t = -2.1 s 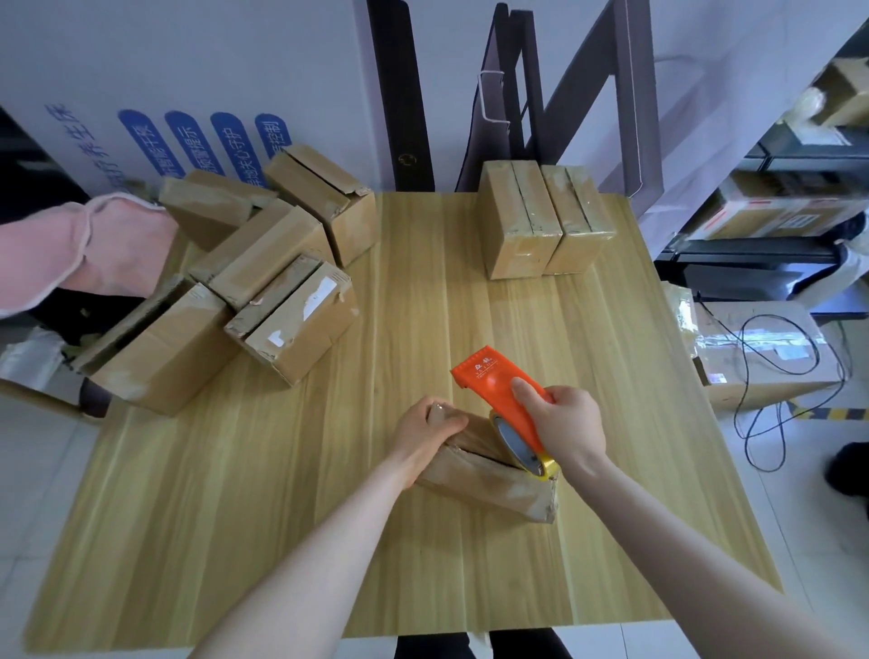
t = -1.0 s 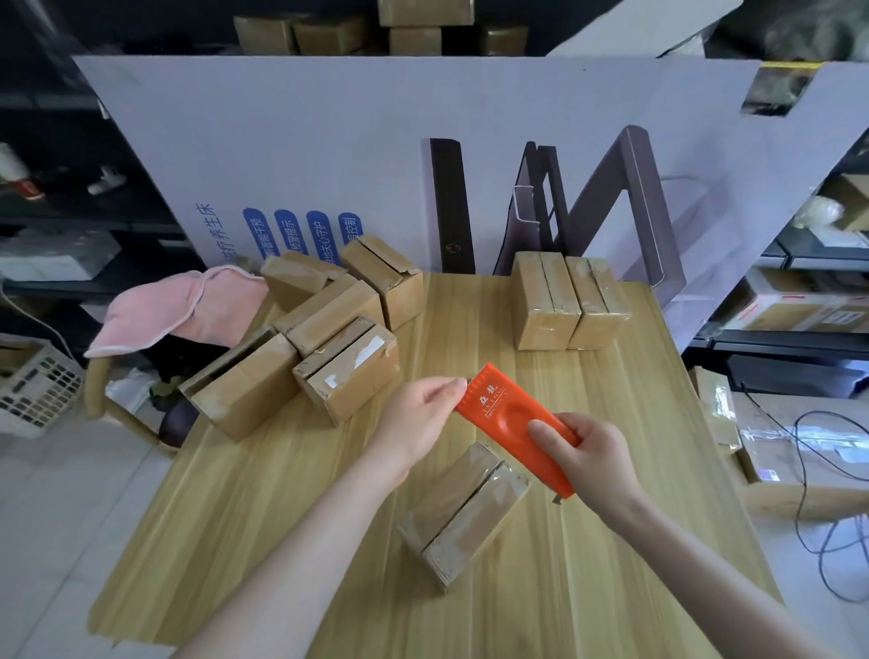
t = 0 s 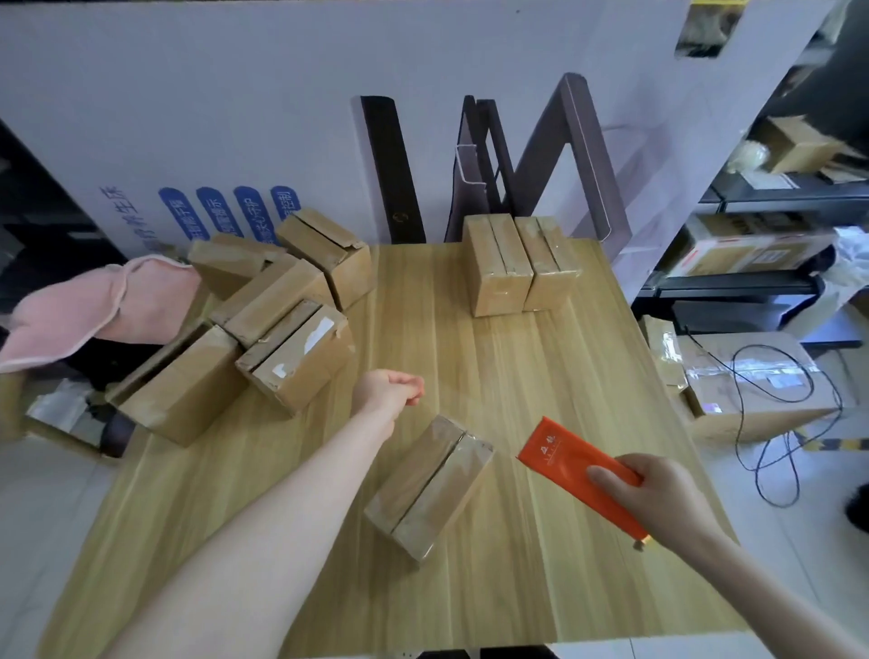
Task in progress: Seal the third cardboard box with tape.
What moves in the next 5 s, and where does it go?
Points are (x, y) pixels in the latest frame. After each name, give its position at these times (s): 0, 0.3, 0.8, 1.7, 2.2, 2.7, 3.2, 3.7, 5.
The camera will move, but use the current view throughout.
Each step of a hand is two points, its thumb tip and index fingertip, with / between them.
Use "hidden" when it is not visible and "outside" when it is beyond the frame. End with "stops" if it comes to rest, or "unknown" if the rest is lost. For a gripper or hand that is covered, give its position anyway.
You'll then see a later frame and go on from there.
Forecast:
orange tape dispenser: (581, 473) (568, 486) (531, 476) (512, 457) (487, 410) (492, 408) (505, 409) (485, 413) (516, 381)
small plain cardboard box: (429, 486) (429, 486) (437, 490) (443, 490) (471, 477) (470, 478) (472, 478) (468, 484) (421, 428)
left hand: (421, 386)/(422, 387) (425, 403)/(422, 405) (417, 413)/(409, 416) (420, 428)/(421, 430) (418, 450)/(406, 450) (425, 410)/(423, 427) (424, 407)/(451, 428) (415, 417)/(440, 438) (444, 443)/(429, 401)
right hand: (590, 473)/(603, 494) (573, 478)/(593, 503) (536, 468)/(562, 483) (516, 449)/(536, 461) (497, 402)/(514, 438) (503, 400)/(511, 431) (519, 401)/(531, 440) (499, 415)/(512, 452) (534, 379)/(533, 421)

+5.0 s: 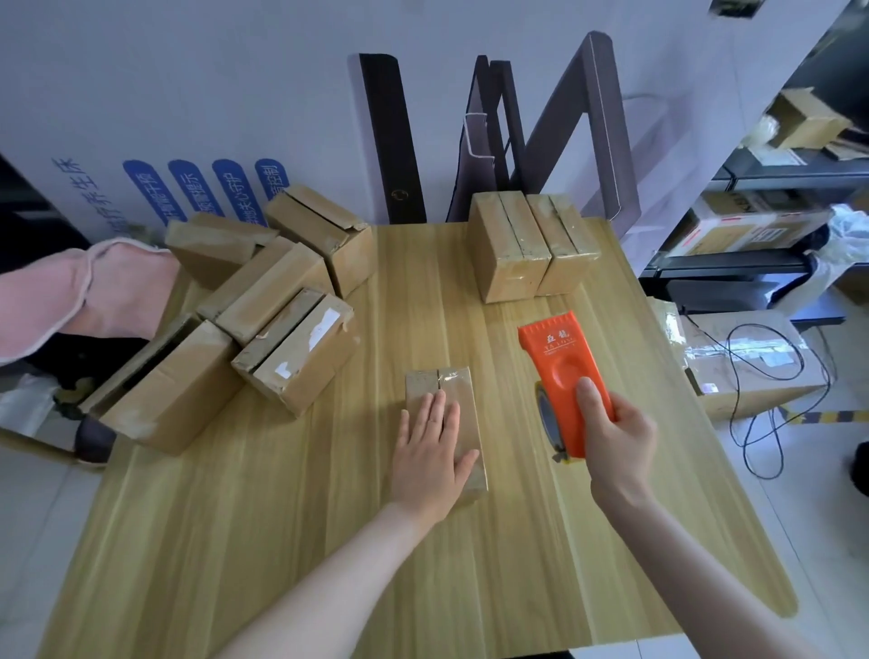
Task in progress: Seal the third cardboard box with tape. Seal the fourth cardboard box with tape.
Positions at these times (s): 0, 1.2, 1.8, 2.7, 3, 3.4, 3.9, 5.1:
orange tape dispenser: (562, 382) (562, 311) (496, 367) (552, 419) (552, 408) (532, 413) (538, 418) (539, 438)
small plain cardboard box: (445, 429) (460, 250) stops
cardboard box with torn white labels: (296, 349) (296, 349) (300, 344) (454, 468) stops
left hand: (474, 446)/(452, 399) (475, 241)/(457, 214) (325, 356)/(291, 314) (475, 382)/(482, 384) (471, 339)/(495, 347) (470, 363)/(462, 367) (368, 390)/(367, 375) (371, 456)/(364, 451)
right hand: (584, 380)/(583, 425) (568, 312)/(568, 324) (503, 368)/(502, 383) (575, 416)/(567, 431) (571, 407)/(571, 425) (553, 411)/(557, 420) (548, 417)/(565, 428) (532, 426)/(564, 429)

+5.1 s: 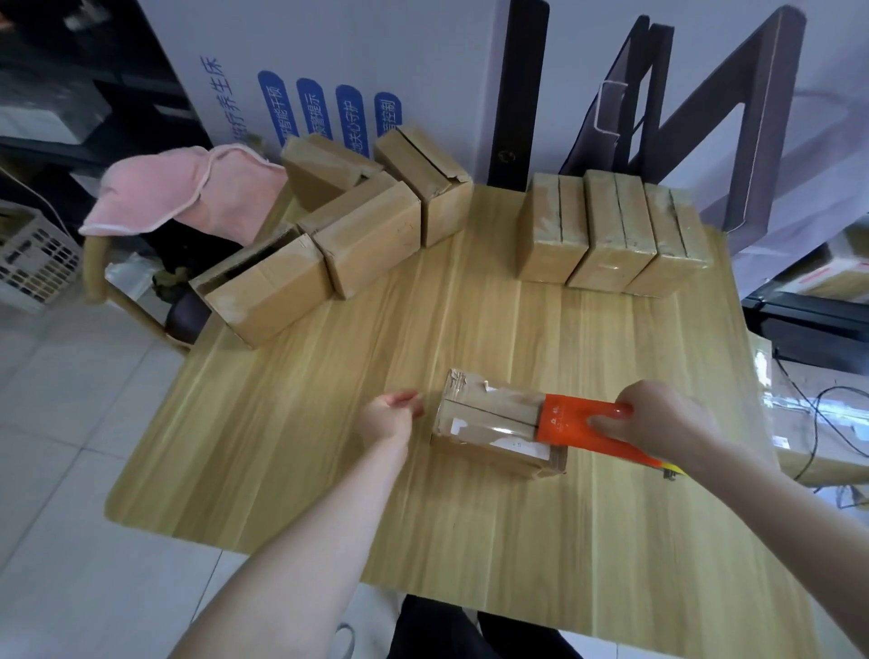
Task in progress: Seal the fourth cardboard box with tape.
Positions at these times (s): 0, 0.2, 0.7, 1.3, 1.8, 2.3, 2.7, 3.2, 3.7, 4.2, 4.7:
orange tape dispenser: (597, 428) (595, 429) (595, 433) (607, 438) (634, 455) (594, 451) (635, 434) (668, 419) (664, 417) (662, 421) (647, 396)
cardboard box with torn white labels: (498, 424) (497, 424) (505, 423) (515, 421) (517, 420) (513, 417) (507, 422) (500, 471) stops
left hand: (423, 399)/(418, 393) (434, 404)/(433, 399) (459, 387)/(452, 379) (533, 390)/(519, 397) (531, 391)/(518, 398) (538, 395)/(522, 397) (540, 413)/(519, 388) (564, 348)/(563, 338) (597, 329)/(611, 346) (598, 352)/(598, 349) (566, 332)/(573, 335)
right hand: (594, 414)/(627, 426) (593, 415)/(626, 427) (592, 419)/(623, 432) (610, 430)/(638, 449) (635, 449)/(661, 461) (599, 444)/(604, 461) (648, 427)/(660, 459) (685, 430)/(694, 433) (683, 427)/(688, 428) (682, 429)/(690, 431) (665, 401)/(669, 421)

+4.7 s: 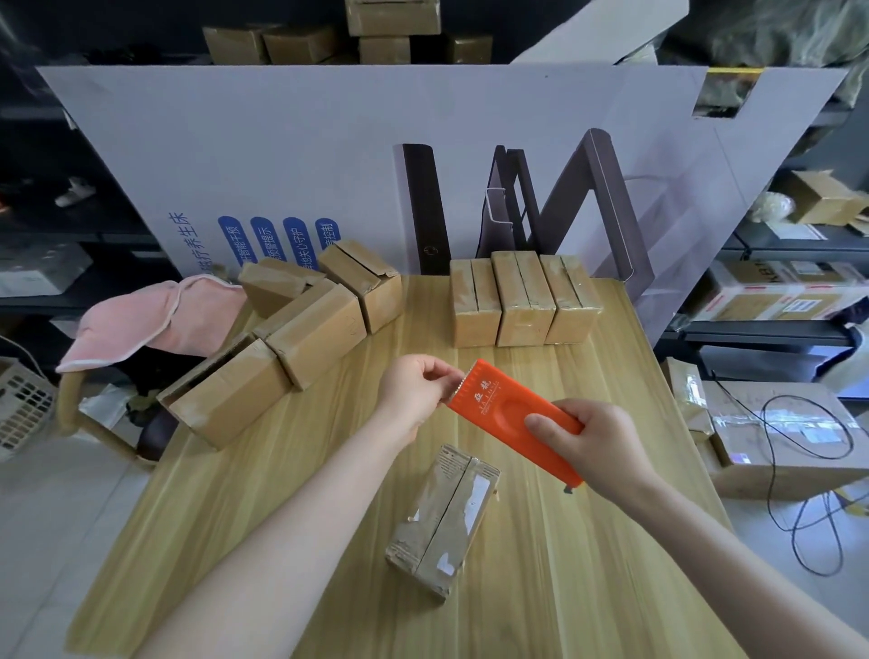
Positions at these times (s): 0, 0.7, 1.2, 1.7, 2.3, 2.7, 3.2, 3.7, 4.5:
orange tape dispenser: (513, 417) (578, 483) (557, 486) (533, 475) (517, 475) (519, 430) (506, 436) stops
cardboard box with torn white labels: (443, 520) (443, 520) (443, 520) (448, 519) (441, 519) (487, 492) (483, 495) (486, 495) (492, 500)
left hand: (459, 381)/(460, 381) (426, 435)/(429, 426) (423, 449)/(433, 445) (447, 448)/(443, 443) (442, 450)/(444, 444) (431, 478)/(422, 487) (444, 429)/(440, 433) (437, 441)/(451, 450) (490, 464)/(486, 465)
right hand: (525, 419)/(533, 435) (575, 474)/(601, 492) (552, 474)/(579, 489) (537, 465)/(566, 478) (524, 467)/(545, 482) (526, 420)/(543, 453) (512, 426)/(529, 458) (517, 424)/(531, 454) (521, 425)/(530, 455)

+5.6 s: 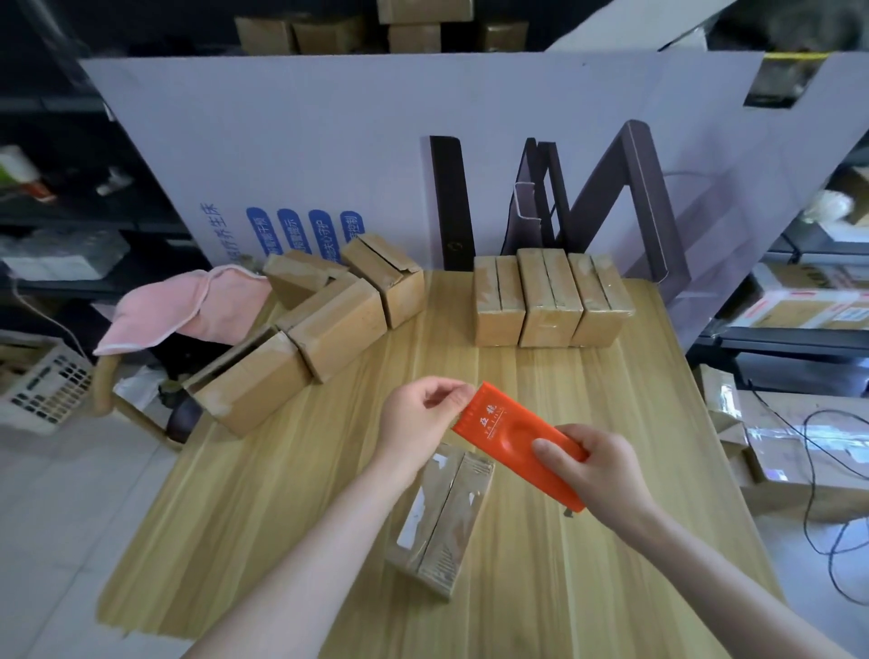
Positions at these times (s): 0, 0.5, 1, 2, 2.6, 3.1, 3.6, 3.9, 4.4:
orange tape dispenser: (519, 443) (516, 439) (614, 472) (532, 487) (519, 476) (513, 468) (520, 468) (525, 430) (515, 450)
cardboard box with torn white labels: (440, 519) (440, 519) (440, 519) (441, 518) (443, 513) (443, 512) (449, 509) (474, 502) (482, 506)
left hand: (469, 385)/(469, 389) (459, 391)/(455, 389) (370, 390)/(376, 383) (424, 461)/(432, 456) (448, 449)/(445, 441) (448, 447)/(449, 440) (442, 445)/(441, 441) (426, 468)/(426, 486) (451, 434)/(443, 419)
right hand: (534, 442)/(538, 456) (527, 439)/(534, 450) (624, 468)/(636, 484) (533, 478)/(558, 489) (524, 469)/(545, 482) (527, 468)/(523, 475) (526, 463)/(545, 479) (536, 422)/(548, 461) (526, 433)/(529, 474)

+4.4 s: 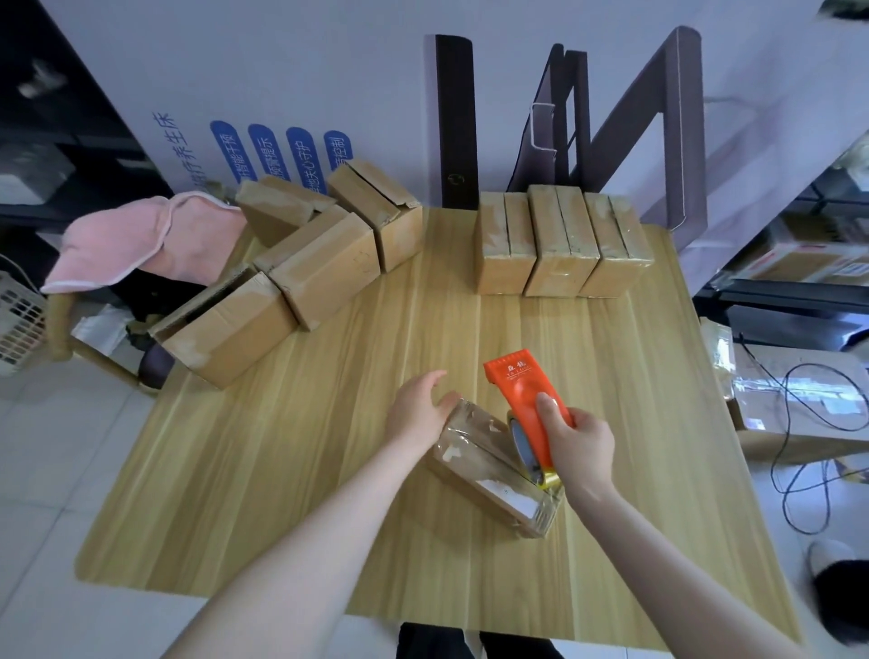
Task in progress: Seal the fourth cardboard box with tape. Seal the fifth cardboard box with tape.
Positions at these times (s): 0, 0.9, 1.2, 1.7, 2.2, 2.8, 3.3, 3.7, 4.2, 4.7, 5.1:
orange tape dispenser: (530, 410) (527, 413) (514, 402) (520, 380) (529, 380) (546, 352) (553, 293) (538, 281) (513, 299) (521, 323) (552, 366)
cardboard box with torn white labels: (494, 469) (492, 469) (489, 461) (483, 451) (435, 402) (435, 327) (455, 245) (458, 232) stops
long plain cardboard box: (318, 265) (318, 265) (318, 265) (318, 265) (318, 265) (318, 265) (318, 265) (318, 265) (320, 264) (404, 328) (476, 437)
left hand: (457, 390)/(447, 373) (459, 384)/(481, 417) (430, 391)/(461, 418) (458, 433)/(441, 414) (422, 421)/(381, 414) (457, 368)/(448, 308) (470, 276)/(468, 225) (467, 226)/(448, 187) (335, 243)/(304, 225) (422, 325)/(403, 289) (503, 456)/(498, 394)
right hand: (543, 394)/(545, 436) (543, 407)/(557, 453) (532, 395)/(539, 437) (540, 373)/(542, 416) (551, 373)/(544, 413) (563, 345)/(552, 376) (568, 288)/(559, 310) (550, 277)/(542, 293) (522, 293)/(516, 311) (538, 319)/(527, 340) (570, 359)/(557, 388)

